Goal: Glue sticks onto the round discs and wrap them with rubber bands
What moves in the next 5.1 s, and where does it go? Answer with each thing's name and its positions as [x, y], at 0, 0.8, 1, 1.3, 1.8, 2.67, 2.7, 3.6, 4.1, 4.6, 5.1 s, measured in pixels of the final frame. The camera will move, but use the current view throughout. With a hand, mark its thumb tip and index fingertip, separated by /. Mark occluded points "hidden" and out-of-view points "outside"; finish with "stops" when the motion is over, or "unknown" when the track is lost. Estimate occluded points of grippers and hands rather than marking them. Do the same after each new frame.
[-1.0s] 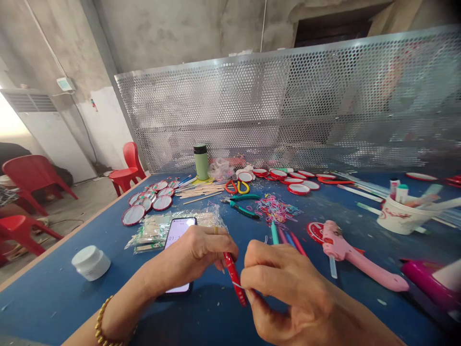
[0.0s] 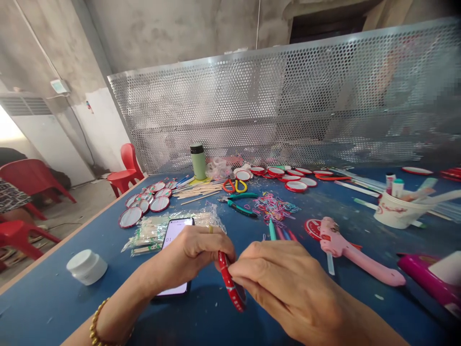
round red-rimmed disc: [232, 282] [233, 290] [233, 291] [232, 288] [234, 277] [235, 251] [235, 251] [236, 259] [235, 263] [236, 255] [238, 258]
light blue rubber band: [231, 287] [233, 292] [234, 294] [232, 289] [234, 282] [239, 251] [238, 251] [240, 259] [238, 263] [239, 255] [241, 258]
left hand: [226, 252]/[236, 266] [228, 257]/[236, 275] [228, 256]/[237, 277] [228, 255]/[235, 275] [231, 255]/[240, 264] [228, 245]/[219, 249] [228, 245]/[219, 250] [231, 252]/[221, 258] [228, 254]/[219, 258] [232, 250]/[220, 254] [230, 258]/[225, 263]
right hand: [245, 277]/[232, 285] [247, 271]/[241, 288] [247, 272]/[240, 288] [243, 270]/[234, 280] [259, 245]/[248, 255] [260, 215]/[255, 222] [259, 217]/[255, 224] [242, 236]/[245, 246] [246, 242]/[246, 251] [291, 205]/[289, 211] [291, 213]/[288, 212]

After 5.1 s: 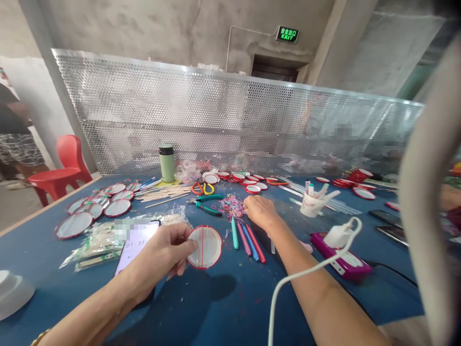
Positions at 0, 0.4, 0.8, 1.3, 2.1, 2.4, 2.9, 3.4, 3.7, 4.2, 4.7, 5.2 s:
thin pale rubber band: hidden hidden hidden hidden hidden hidden hidden hidden hidden hidden [241, 202] [225, 201]
left hand: [198, 248]/[193, 254] [196, 252]/[193, 255] [196, 250]/[192, 255] [196, 245]/[192, 250] [199, 242]/[190, 247] [197, 246]/[191, 253] [198, 249]/[192, 256] [198, 248]/[193, 254] [199, 250]/[195, 257] [200, 251]/[195, 256] [201, 250]/[195, 255] [203, 237]/[192, 248]
right hand: [248, 208]/[246, 208] [248, 205]/[245, 207] [251, 209]/[246, 211] [248, 205]/[245, 207] [232, 211]/[231, 216] [249, 194]/[249, 197] [249, 214]/[247, 216] [250, 206]/[246, 208] [248, 206]/[246, 209] [246, 202]/[242, 204] [241, 199]/[242, 202] [226, 202]/[229, 203]

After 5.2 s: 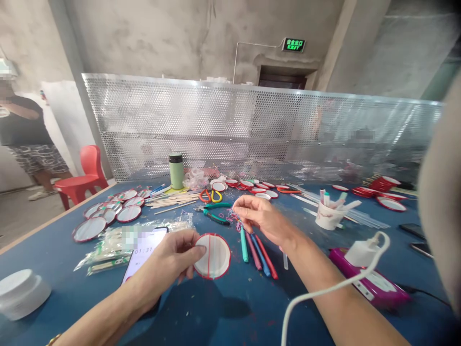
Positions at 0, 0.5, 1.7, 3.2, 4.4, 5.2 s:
round red-rimmed disc: [212, 256] [211, 252] [196, 289] [183, 301] [189, 271] [200, 251]
light blue rubber band: [215, 256] [215, 252] [199, 290] [183, 304] [192, 275] [204, 252]
thin pale rubber band: [233, 210] [221, 228] [205, 237] [210, 239] [190, 241] [199, 229]
left hand: [209, 248]/[198, 258] [209, 243]/[207, 230] [206, 237]/[207, 239] [204, 244]/[200, 253] [191, 218]/[192, 219] [199, 229]/[199, 241]
right hand: [233, 211]/[236, 213] [221, 227]/[222, 233] [209, 235]/[207, 242] [226, 236]/[225, 245] [190, 261]/[185, 263] [205, 241]/[198, 225]

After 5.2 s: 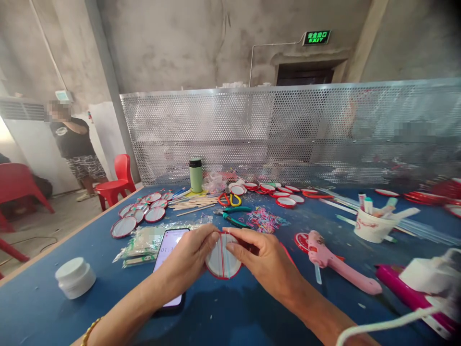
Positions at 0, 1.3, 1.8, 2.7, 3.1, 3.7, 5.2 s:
round red-rimmed disc: [223, 255] [218, 263] [217, 262] [223, 253] [215, 240] [210, 234] [215, 248]
light blue rubber band: [227, 257] [218, 270] [218, 265] [226, 254] [218, 240] [213, 234] [219, 248]
left hand: [221, 233]/[221, 245] [219, 227]/[226, 243] [216, 225]/[225, 242] [220, 245]/[240, 239] [215, 235]/[224, 225] [211, 229]/[215, 215] [215, 239]/[227, 229]
right hand: [228, 245]/[219, 229] [217, 255]/[217, 259] [222, 248]/[220, 267] [230, 240]/[232, 259] [228, 239]/[221, 236] [225, 249]/[224, 233] [230, 243]/[225, 237]

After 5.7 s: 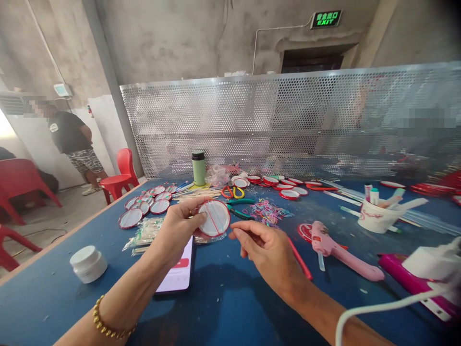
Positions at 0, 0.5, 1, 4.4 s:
round red-rimmed disc: [213, 218] [215, 219] [231, 243] [252, 248]
light blue rubber band: [217, 218] [218, 219] [233, 244] hidden
left hand: [214, 214]/[216, 200] [214, 214]/[216, 201] [230, 237]/[230, 218] outside
right hand: [236, 230]/[229, 230] [235, 234]/[227, 240] [241, 224]/[247, 245] [239, 311]/[238, 319]

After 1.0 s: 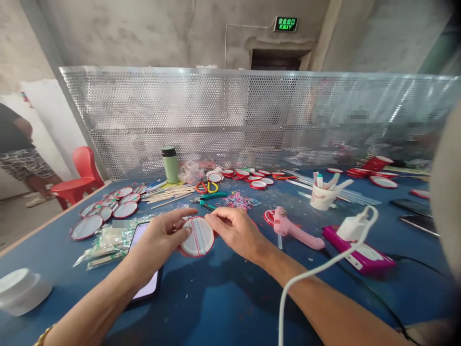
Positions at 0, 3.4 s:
round red-rimmed disc: [197, 236] [220, 238]
left hand: [197, 231]/[199, 212] [222, 334]/outside
right hand: [206, 216]/[214, 235] [208, 299]/[206, 307]

